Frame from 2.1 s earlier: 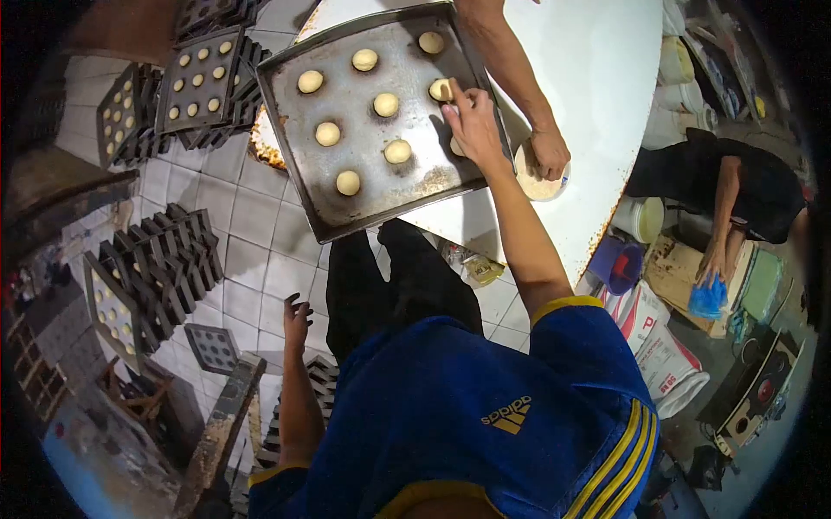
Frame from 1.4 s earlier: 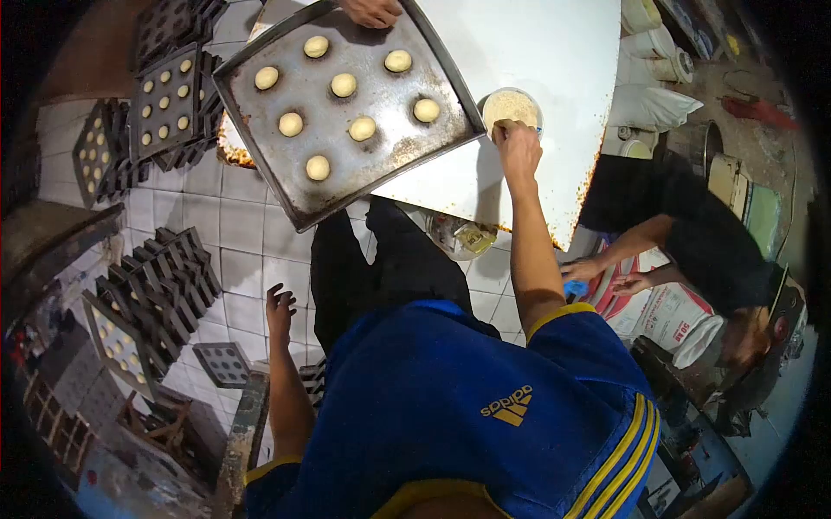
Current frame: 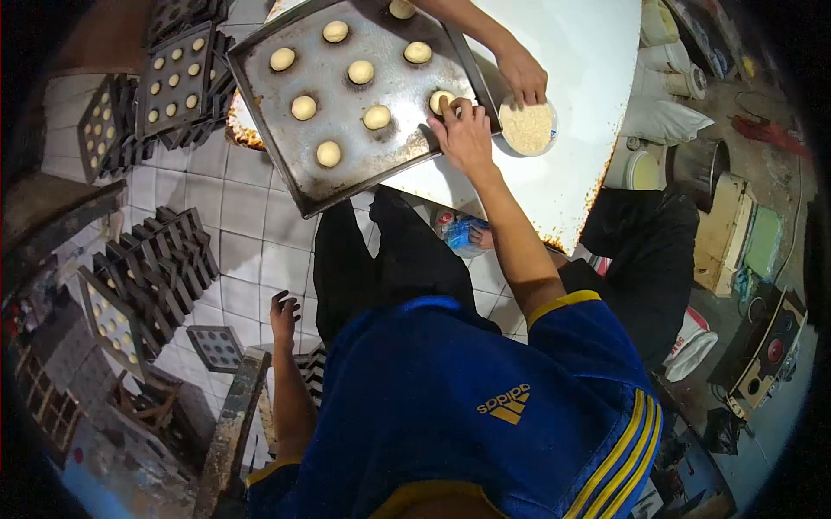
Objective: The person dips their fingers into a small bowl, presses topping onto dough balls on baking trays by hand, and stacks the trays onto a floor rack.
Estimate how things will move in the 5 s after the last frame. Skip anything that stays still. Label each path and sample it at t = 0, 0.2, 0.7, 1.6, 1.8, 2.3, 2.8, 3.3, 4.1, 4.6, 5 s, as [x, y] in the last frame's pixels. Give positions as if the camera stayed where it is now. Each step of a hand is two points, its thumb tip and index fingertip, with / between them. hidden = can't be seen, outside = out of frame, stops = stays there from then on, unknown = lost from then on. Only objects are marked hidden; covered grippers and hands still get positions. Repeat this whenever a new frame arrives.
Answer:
right hand: [436, 119]/[446, 103] [472, 116]/[480, 99] [515, 126]/[518, 122] [370, 126]/[373, 112] [369, 145]/[371, 108] [456, 89]/[464, 74] [518, 105]/[526, 102] [379, 74]/[383, 70] [434, 64]/[443, 50] [514, 106]/[520, 103] [423, 102]/[425, 100]

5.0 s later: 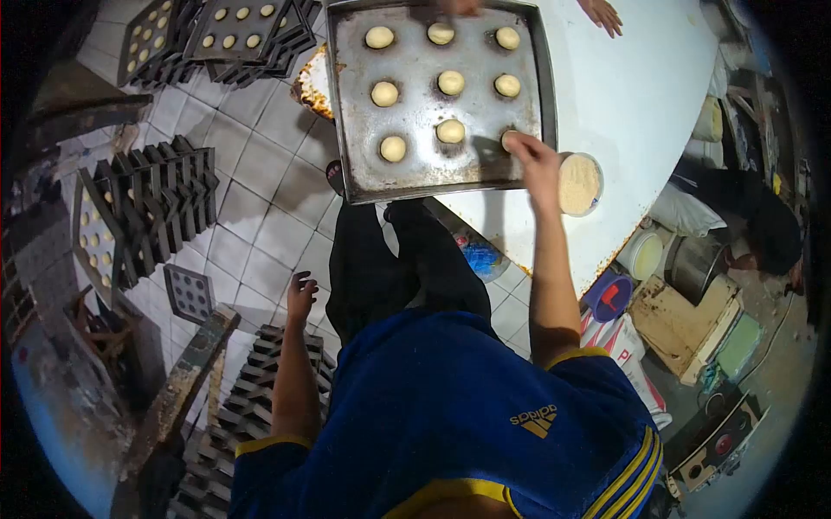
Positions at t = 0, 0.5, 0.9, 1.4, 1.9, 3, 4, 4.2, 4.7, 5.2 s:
left hand: [313, 280]/[310, 271] [319, 293]/[317, 286] [325, 296]/[322, 289] [329, 301]/[327, 294] [318, 281]/[317, 275] [313, 255]/[308, 249] [326, 277]/[325, 272] [323, 277]/[323, 273] [290, 292]/[288, 286] [111, 308]/[116, 301]
right hand: [512, 140]/[511, 137] [379, 92]/[383, 86] [377, 122]/[376, 92] [363, 56]/[379, 27] [544, 103]/[554, 93] [481, 145]/[482, 142] [398, 175]/[379, 147] [400, 176]/[375, 146] [445, 106]/[449, 74] [361, 188]/[378, 175]

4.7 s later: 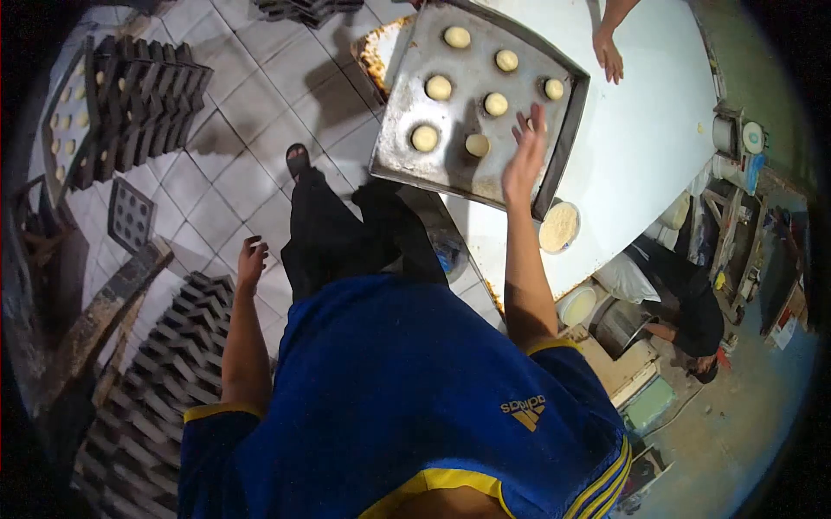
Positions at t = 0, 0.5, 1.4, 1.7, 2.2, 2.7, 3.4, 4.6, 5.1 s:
shiny metal baking tray with dough balls: [69, 121] [69, 121] [67, 148] [156, 111] [421, 93] [471, 95] stops
left hand: [262, 243]/[259, 236] [59, 205]/[66, 200] [100, 221]/[105, 220] [127, 262]/[134, 245] [325, 199]/[327, 195] [396, 167]/[389, 160] [404, 171]/[393, 172] [399, 167]/[390, 167] [406, 169]/[398, 171]
right hand: [517, 132]/[526, 107] [414, 167]/[427, 160] [353, 202]/[356, 197] [486, 247]/[488, 242] [567, 243]/[569, 241] [577, 222]/[575, 219] [511, 152]/[514, 148] [567, 219]/[570, 219] [567, 218]/[569, 218]

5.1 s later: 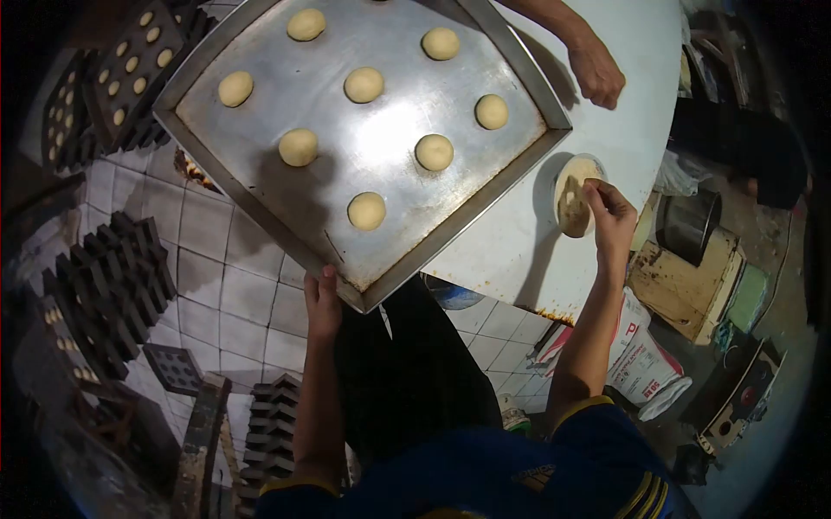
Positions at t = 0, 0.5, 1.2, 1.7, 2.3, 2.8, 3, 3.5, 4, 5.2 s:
shiny metal baking tray with dough balls: [364, 96] [363, 97] [360, 96] [362, 96] [360, 93] [362, 100] [348, 107] [341, 106] [351, 99] [364, 96]
right hand: [587, 187]/[589, 183] [376, 96]/[381, 88] [350, 121]/[351, 74] [574, 209]/[578, 199] [574, 208]/[578, 203] [324, 177]/[333, 163] [285, 155]/[290, 144] [277, 197]/[268, 150] [575, 180]/[582, 169] [505, 112]/[508, 106]

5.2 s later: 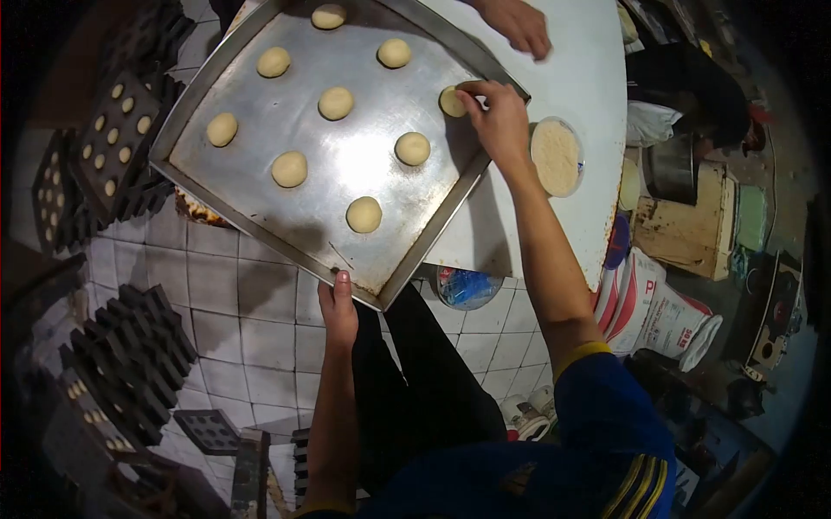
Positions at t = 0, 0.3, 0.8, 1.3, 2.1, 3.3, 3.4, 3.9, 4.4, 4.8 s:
shiny metal baking tray with dough balls: [338, 113] [337, 112] [339, 113] [344, 115] [304, 161] [301, 140] [299, 136] [253, 150] [223, 179] [223, 174]
right hand: [463, 94]/[465, 89] [456, 106]/[462, 97] [450, 120]/[468, 87] [555, 155]/[557, 150] [375, 230]/[374, 221] [543, 165]/[548, 160] [542, 164]/[548, 160] [375, 128]/[377, 124] [208, 133]/[210, 123] [206, 174]/[198, 135]

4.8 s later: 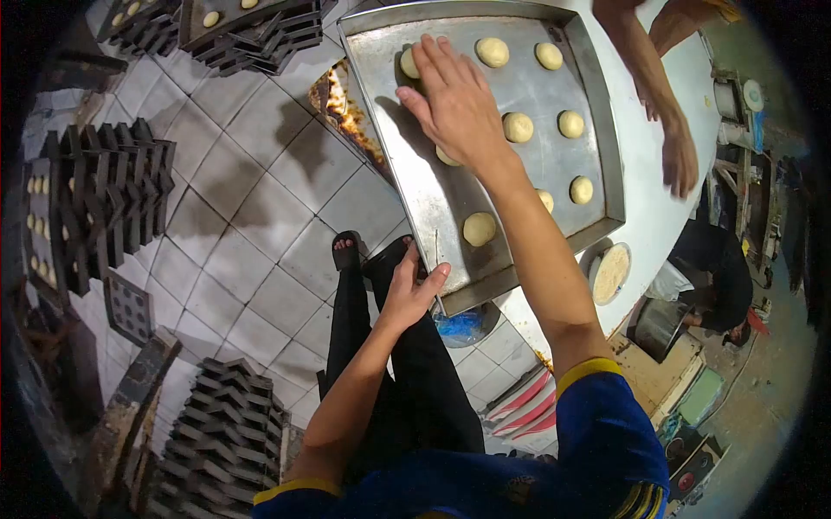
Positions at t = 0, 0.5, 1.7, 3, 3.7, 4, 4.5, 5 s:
shiny metal baking tray with dough balls: [506, 134] [509, 134] [495, 126] outside stops
dark stained baking tray with dough balls: [39, 227] [39, 227] [39, 227] [39, 227] [38, 225] [38, 228] [156, 135] [482, 98]
left hand: [447, 267]/[434, 238] [438, 263]/[422, 237] [423, 260]/[422, 222] [212, 8]/[210, 13] [42, 188]/[53, 178] [50, 198]/[57, 189] [136, 326]/[146, 309] [392, 218]/[394, 205]
right hand: [405, 92]/[424, 53] [617, 236]/[605, 206] [613, 338]/[595, 334] outside/[384, 6] outside/[309, 2] outside [641, 239]/[625, 239] [633, 278]/[633, 277]

